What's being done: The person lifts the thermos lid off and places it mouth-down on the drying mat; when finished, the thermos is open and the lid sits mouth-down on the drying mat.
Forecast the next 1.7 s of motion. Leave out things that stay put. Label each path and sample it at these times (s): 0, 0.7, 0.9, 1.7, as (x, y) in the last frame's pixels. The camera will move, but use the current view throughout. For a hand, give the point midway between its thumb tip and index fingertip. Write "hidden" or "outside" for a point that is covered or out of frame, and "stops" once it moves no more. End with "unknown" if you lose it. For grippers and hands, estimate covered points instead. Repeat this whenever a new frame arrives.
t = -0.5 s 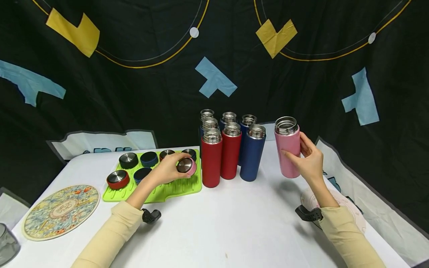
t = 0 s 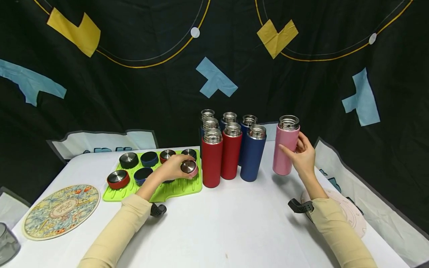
pink thermos: (286, 146) (277, 144) (273, 145) (271, 144)
right hand: (283, 137) (274, 136) (270, 138) (267, 139)

